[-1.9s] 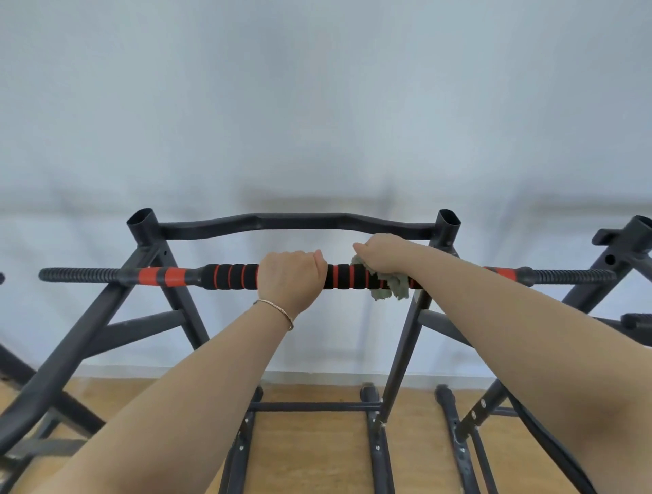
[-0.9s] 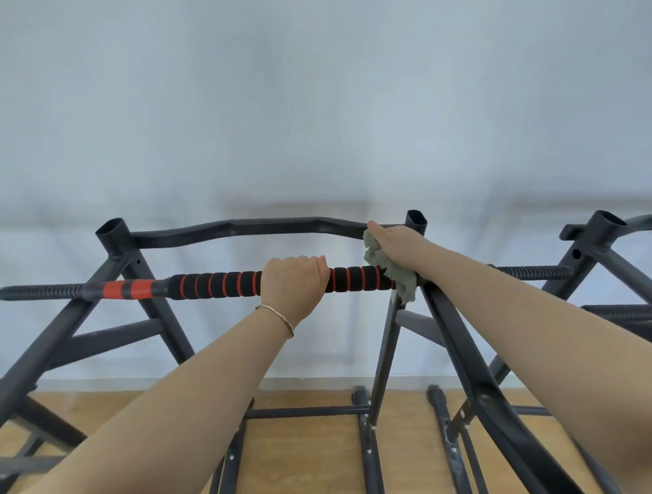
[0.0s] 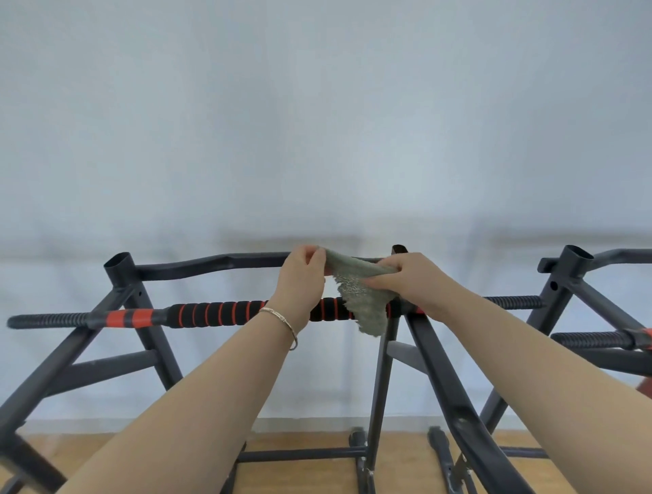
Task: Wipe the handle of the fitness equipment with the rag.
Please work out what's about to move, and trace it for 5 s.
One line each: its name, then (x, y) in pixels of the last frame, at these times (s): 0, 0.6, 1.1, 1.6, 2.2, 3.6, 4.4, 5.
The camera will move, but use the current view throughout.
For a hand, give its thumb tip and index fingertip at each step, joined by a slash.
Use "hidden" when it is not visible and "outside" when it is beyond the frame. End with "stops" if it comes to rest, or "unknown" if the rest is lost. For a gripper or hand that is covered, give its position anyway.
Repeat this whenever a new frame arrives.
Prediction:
grey-green rag: (364, 289) (378, 288) (371, 311) (369, 320) (344, 322) (294, 302) (295, 319) (294, 305)
left hand: (320, 250)/(328, 252) (320, 249)/(326, 254) (321, 271)/(316, 266) (300, 301)/(312, 288) (271, 304)/(279, 299) (240, 292)/(248, 289) (224, 310)/(234, 303) (225, 313)/(228, 305)
right hand: (364, 282)/(367, 276) (402, 261)/(400, 247) (381, 289)/(379, 275) (350, 309)/(376, 305) (325, 317)/(341, 300) (286, 307)/(294, 297) (272, 311)/(280, 317) (275, 280)/(288, 287)

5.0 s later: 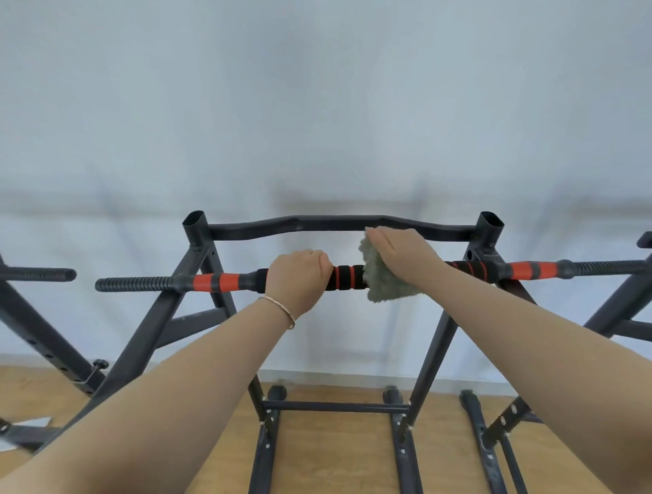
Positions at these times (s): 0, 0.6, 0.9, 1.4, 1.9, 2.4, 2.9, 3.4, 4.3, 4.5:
grey-green rag: (383, 272) (384, 285) (366, 279) (377, 290) (358, 288) (356, 265) (372, 289) (404, 242) (421, 258) (458, 251)
left hand: (312, 277)/(315, 270) (308, 280)/(305, 275) (285, 262)/(295, 253) (298, 279)/(294, 276) (282, 270)/(286, 261) (286, 270)/(285, 271) (300, 270)/(302, 267) (318, 263)/(324, 261) (356, 260)/(349, 272) (357, 263)/(361, 260)
right hand: (364, 246)/(374, 254) (357, 249)/(375, 272) (339, 260)/(350, 233) (341, 251)/(357, 271) (325, 267)/(347, 268) (361, 263)/(355, 245) (348, 250)/(361, 271) (407, 202)/(404, 222) (403, 226)/(415, 253) (448, 213)/(450, 242)

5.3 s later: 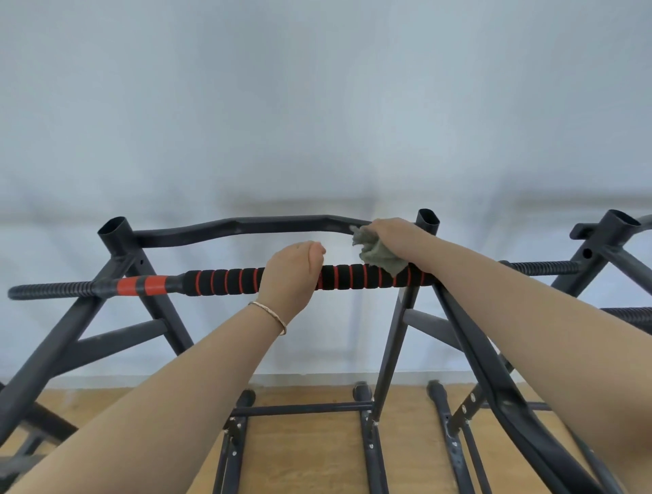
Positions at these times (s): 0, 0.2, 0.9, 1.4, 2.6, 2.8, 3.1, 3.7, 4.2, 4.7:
grey-green rag: (379, 252) (374, 250) (297, 243) (289, 256) (276, 283) (280, 278) (276, 281) (261, 284) (230, 279) (232, 282)
left hand: (304, 279)/(314, 260) (298, 233)/(311, 236) (262, 219)/(274, 215) (251, 232)/(253, 214) (263, 258)/(254, 265) (259, 270)/(258, 267) (251, 271)/(258, 258) (247, 272)/(246, 266) (207, 278)/(205, 273) (211, 275)/(207, 273)
right hand: (378, 278)/(385, 276) (374, 239)/(356, 225) (306, 208)/(301, 210) (291, 224)/(292, 229) (320, 253)/(336, 270) (307, 247)/(331, 266) (326, 275)/(316, 259) (296, 240)/(306, 261) (286, 253)/(310, 265) (281, 267)/(274, 261)

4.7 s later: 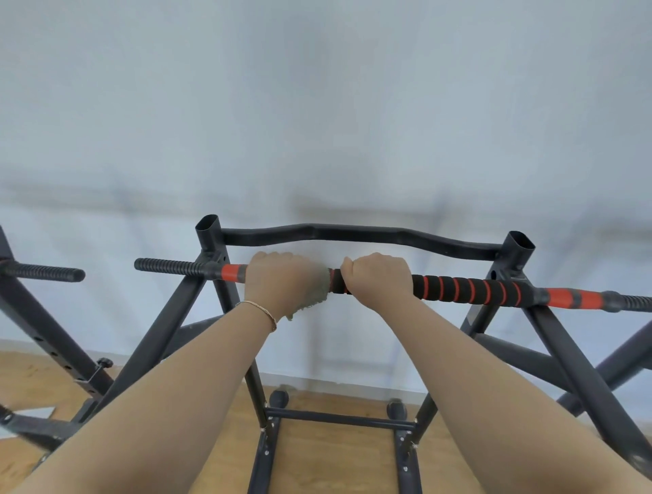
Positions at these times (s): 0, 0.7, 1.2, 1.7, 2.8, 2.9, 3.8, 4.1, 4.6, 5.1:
grey-green rag: (316, 287) (301, 288) (263, 294) (259, 295) (219, 288) (218, 289) (183, 282) (174, 285) (171, 284) (126, 256)
black and red barbell bar: (387, 284) (395, 288) (367, 286) (359, 286) (352, 289) (350, 288) (318, 286) (316, 286) (320, 283) (337, 278)
left hand: (296, 279)/(293, 277) (284, 282)/(279, 275) (250, 272)/(251, 272) (253, 280)/(247, 283) (221, 278)/(205, 277) (220, 274)/(206, 274) (178, 278)/(160, 279) (175, 277)/(156, 277) (145, 305)/(150, 281) (117, 227)/(125, 233)
right hand: (366, 278)/(360, 271) (348, 273)/(346, 276) (344, 287)/(336, 271) (315, 279)/(300, 256) (280, 280)/(269, 262) (278, 274)/(275, 268) (239, 272)/(232, 272) (243, 277)/(229, 263) (239, 270)/(229, 267) (237, 270)/(232, 268)

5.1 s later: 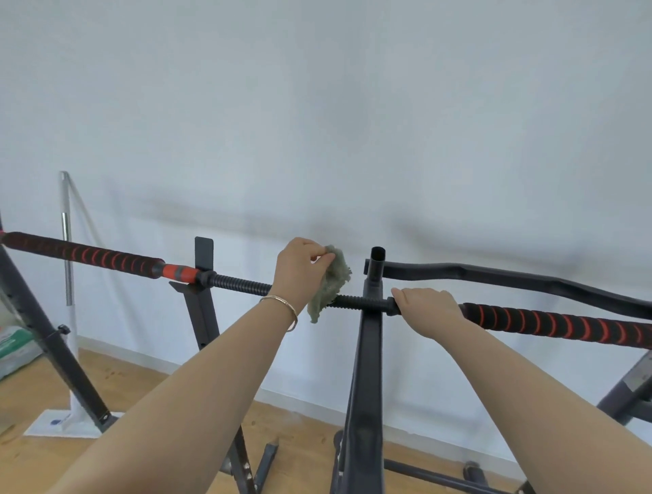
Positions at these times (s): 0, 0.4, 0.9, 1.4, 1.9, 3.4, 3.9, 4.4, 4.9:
grey-green rag: (330, 280) (345, 280) (359, 279) (345, 290) (361, 314) (399, 311) (407, 308) (407, 314) (479, 317)
black and red barbell bar: (555, 325) (565, 328) (562, 323) (562, 323) (555, 320) (570, 319) (573, 321) (577, 327) (573, 332)
left hand: (328, 253)/(330, 259) (334, 252)/(343, 259) (316, 247)/(325, 252) (300, 253)/(305, 250) (364, 291)/(344, 298) (369, 282)/(355, 294) (361, 282)/(354, 293) (354, 294)/(361, 287) (387, 294)/(384, 292)
right hand: (411, 304)/(402, 300) (391, 290)/(391, 299) (394, 265)/(382, 264) (378, 254)/(391, 276) (399, 285)/(403, 293) (388, 306)/(420, 307) (414, 290)/(412, 293) (401, 295)/(421, 308) (480, 294)/(464, 296)

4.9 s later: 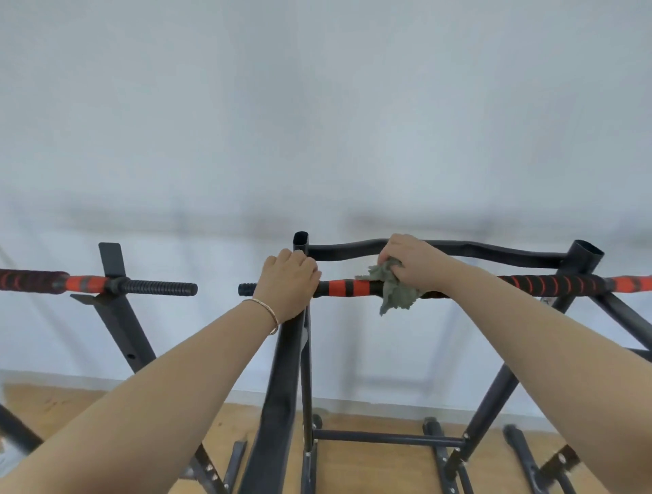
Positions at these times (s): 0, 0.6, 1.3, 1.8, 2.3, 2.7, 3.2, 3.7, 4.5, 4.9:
grey-green rag: (394, 286) (377, 292) (434, 268) (442, 264) (436, 296) (411, 297) (421, 298) (412, 296) (427, 306) (421, 297)
black and red barbell bar: (464, 287) (478, 288) (492, 293) (492, 293) (492, 293) (482, 290) stops
left hand: (308, 276)/(306, 274) (329, 287)/(342, 267) (430, 262)/(422, 257) (417, 238)/(409, 238) (382, 256)/(378, 255) (361, 285)/(375, 258) (362, 285)/(369, 270) (356, 290)/(359, 283) (364, 287)/(368, 278) (372, 287)/(378, 282)
right hand: (392, 264)/(380, 268) (369, 271)/(377, 282) (444, 249)/(428, 254) (468, 247)/(464, 245) (448, 247)/(450, 242) (399, 298)/(421, 287) (404, 270)/(421, 292) (408, 285)/(432, 293) (411, 273)/(428, 286) (427, 284)/(442, 294)

